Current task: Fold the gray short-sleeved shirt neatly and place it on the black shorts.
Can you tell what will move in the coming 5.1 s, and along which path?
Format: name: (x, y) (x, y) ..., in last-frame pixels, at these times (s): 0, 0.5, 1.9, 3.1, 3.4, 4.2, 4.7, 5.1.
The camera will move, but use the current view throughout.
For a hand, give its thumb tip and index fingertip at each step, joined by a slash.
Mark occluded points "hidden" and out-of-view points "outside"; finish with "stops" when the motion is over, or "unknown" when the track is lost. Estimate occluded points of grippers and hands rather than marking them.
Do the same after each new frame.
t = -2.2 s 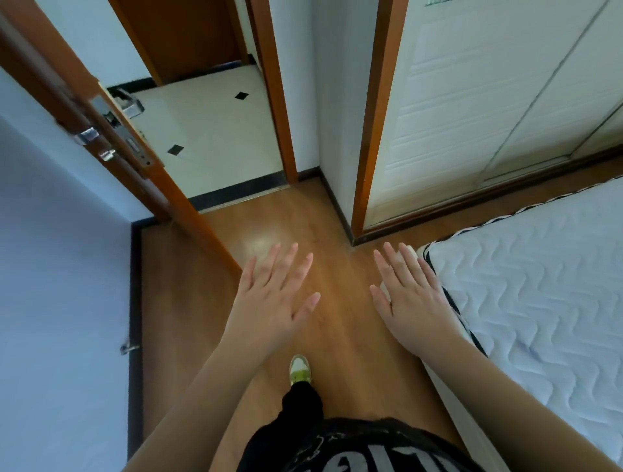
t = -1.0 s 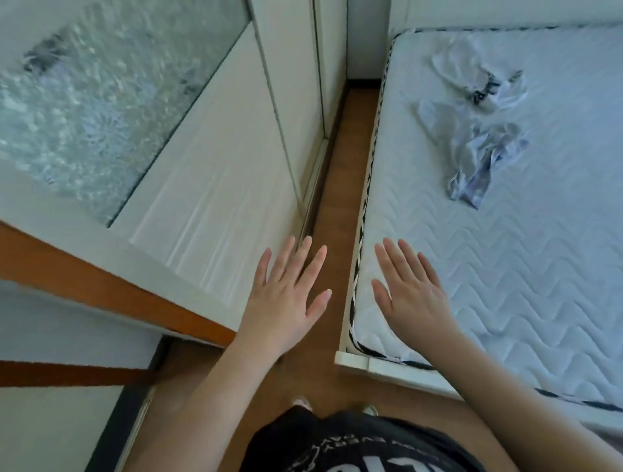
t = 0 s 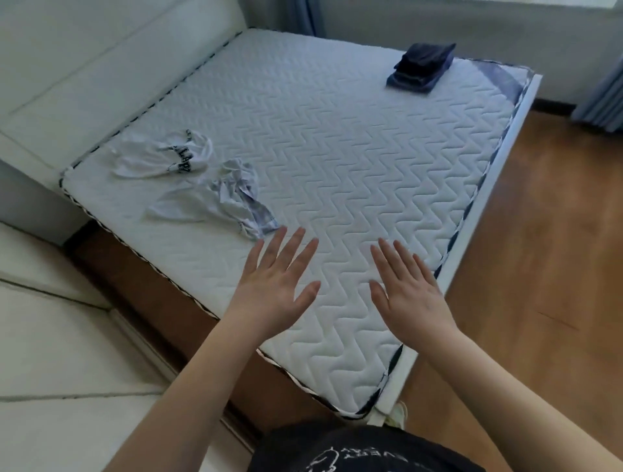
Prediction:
gray short-sleeved shirt with plaid collar: (224, 200) (224, 200) (224, 200) (224, 200) (224, 200) (218, 189) (203, 195) (193, 162)
left hand: (316, 278)/(313, 233) (293, 251)/(301, 217) (141, 218)/(140, 186) (231, 194)/(240, 180) (242, 196)/(256, 193) (215, 203)/(212, 200) (200, 152)/(196, 151) (159, 82)/(151, 86)
right hand: (372, 278)/(377, 240) (337, 260)/(353, 232) (198, 223)/(208, 197) (239, 201)/(252, 189) (254, 214)/(266, 202) (258, 214)/(259, 207) (249, 192)/(243, 195) (240, 134)/(249, 150)

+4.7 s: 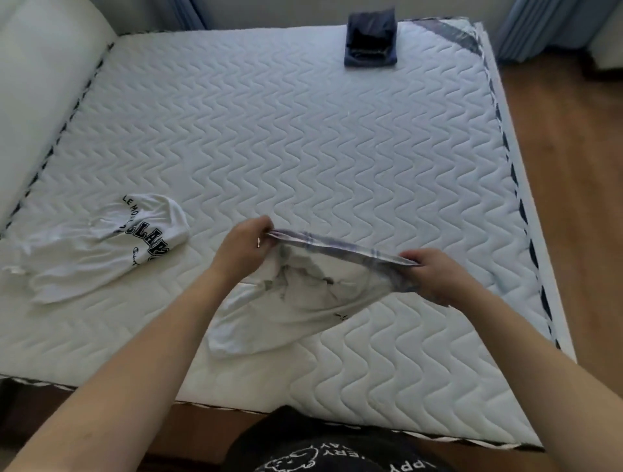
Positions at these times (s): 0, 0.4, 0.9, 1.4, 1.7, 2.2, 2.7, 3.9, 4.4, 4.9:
gray short-sleeved shirt with plaid collar: (302, 297) (335, 273) (341, 202) (315, 204) (308, 203) (308, 213) (300, 246) (295, 231) (295, 237) (313, 232)
left hand: (275, 238)/(267, 239) (263, 164)/(242, 176) (184, 94)/(188, 89) (243, 154)/(226, 117) (205, 137)/(211, 109) (187, 130)/(198, 126) (200, 151)/(177, 151) (199, 145)/(216, 121) (205, 137)/(227, 127) (224, 170)/(248, 171)
right hand: (395, 269)/(393, 277) (437, 202)/(448, 221) (481, 67)/(477, 117) (416, 161)/(428, 138) (452, 140)/(448, 117) (460, 156)/(432, 128) (485, 136)/(421, 153) (435, 126)/(426, 126) (428, 151)/(421, 151) (448, 123)/(432, 123)

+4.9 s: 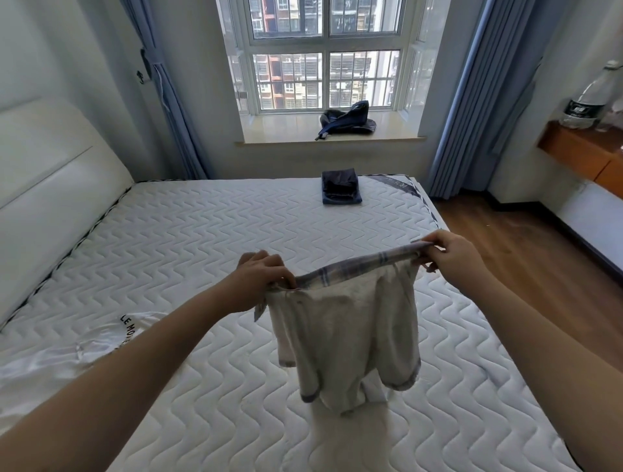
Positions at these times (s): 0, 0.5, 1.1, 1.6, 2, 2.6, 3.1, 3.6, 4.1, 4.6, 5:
gray short-sleeved shirt with plaid collar: (346, 326) (347, 328) (340, 310) (328, 281) (330, 271) (324, 370) (318, 386) (316, 356) (316, 356) (319, 351) (319, 347)
left hand: (275, 282)/(293, 282) (283, 291)/(301, 294) (280, 245)/(286, 236) (259, 202)/(260, 202) (258, 178)/(268, 183) (286, 283)/(283, 280) (281, 313)/(281, 311) (290, 282)/(285, 269) (321, 436)/(321, 415) (322, 446)/(326, 434) (312, 414)/(314, 409)
right hand: (426, 247)/(417, 247) (429, 244)/(422, 244) (427, 225)/(423, 224) (426, 184)/(415, 189) (439, 180)/(421, 184) (368, 269)/(373, 257) (361, 301)/(359, 301) (351, 277)/(355, 267) (350, 411)/(345, 397) outside/(344, 424) (352, 408)/(347, 403)

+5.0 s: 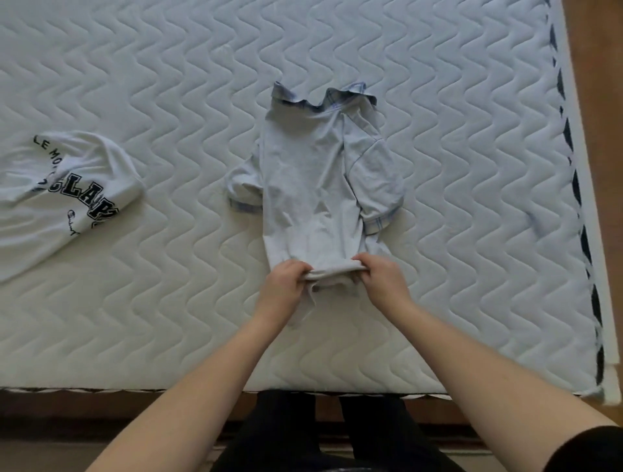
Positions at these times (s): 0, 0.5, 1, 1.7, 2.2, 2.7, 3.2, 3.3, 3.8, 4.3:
gray short-sleeved shirt with plaid collar: (316, 195) (320, 191) (313, 191) (321, 228) (327, 223) (318, 229) (319, 231) (320, 232) (315, 232) (319, 237)
left hand: (305, 278)/(308, 271) (295, 237)/(296, 238) (323, 218)/(337, 231) (201, 251)/(218, 233) (208, 222)/(224, 227) (145, 272)/(163, 260) (174, 264)/(180, 248) (179, 267)/(174, 257) (149, 280)/(162, 268) (179, 265)/(186, 254)
right hand: (357, 270)/(351, 263) (386, 238)/(375, 226) (313, 285)/(323, 240) (500, 233)/(482, 220) (508, 226)/(482, 233) (521, 244)/(516, 230) (519, 280)/(476, 241) (514, 280)/(477, 246) (525, 273)/(505, 262) (498, 272)/(478, 273)

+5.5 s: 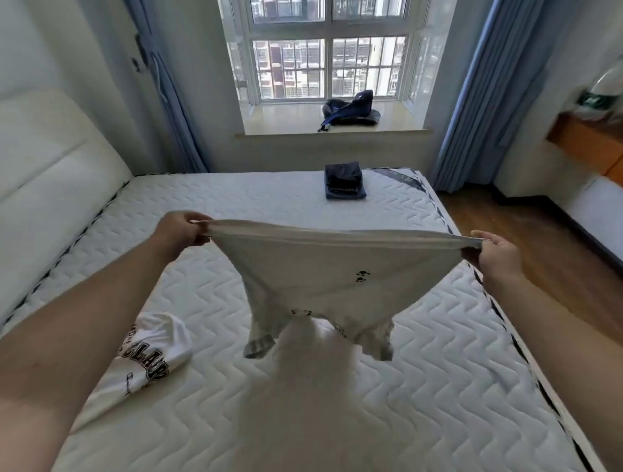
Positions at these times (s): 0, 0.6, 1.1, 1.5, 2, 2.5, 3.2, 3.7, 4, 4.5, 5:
gray short-sleeved shirt with plaid collar: (329, 277) (324, 254) (328, 256) (326, 193) (329, 235) (328, 330) (331, 358) (330, 366) stops
left hand: (205, 230)/(211, 226) (188, 161)/(187, 166) (219, 149)/(222, 149) (225, 89)/(230, 87) (231, 210)/(227, 213) (229, 392)/(228, 396) outside outside outside (244, 414)/(241, 403) (242, 328)/(238, 322)
right hand: (480, 245)/(470, 235) (494, 166)/(485, 167) (453, 172)/(450, 165) (463, 108)/(457, 111) (438, 226)/(438, 226) (432, 392)/(434, 396) (447, 471)/(452, 471) outside (425, 459)/(437, 443) (338, 385)/(343, 369) (293, 336)/(297, 319)

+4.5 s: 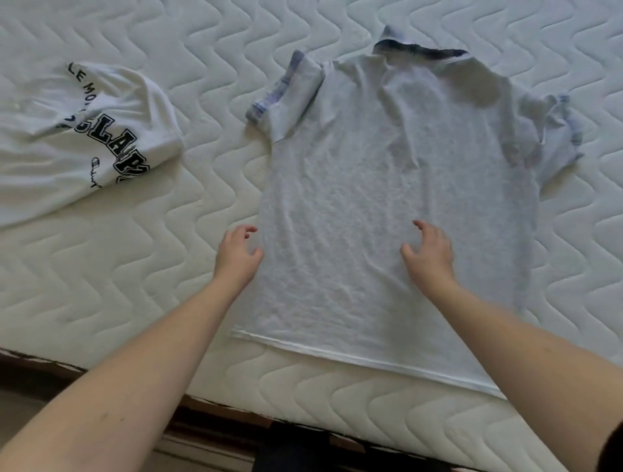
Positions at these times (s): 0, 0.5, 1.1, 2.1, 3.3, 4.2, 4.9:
gray short-sleeved shirt with plaid collar: (394, 209) (394, 210) (396, 205) (384, 190) (387, 201) (415, 221) (414, 219)
left hand: (258, 249)/(254, 233) (260, 122)/(254, 111) (306, 82)/(293, 65) (255, 107)/(258, 113) (250, 113)/(250, 114) (389, 136)/(396, 123) (348, 91)/(349, 80)
right hand: (406, 244)/(418, 222) (345, 152)/(357, 126) (339, 100)/(352, 78) (337, 102)/(347, 80) (313, 92)/(319, 79) (400, 100)/(390, 117) (406, 128)/(402, 124)

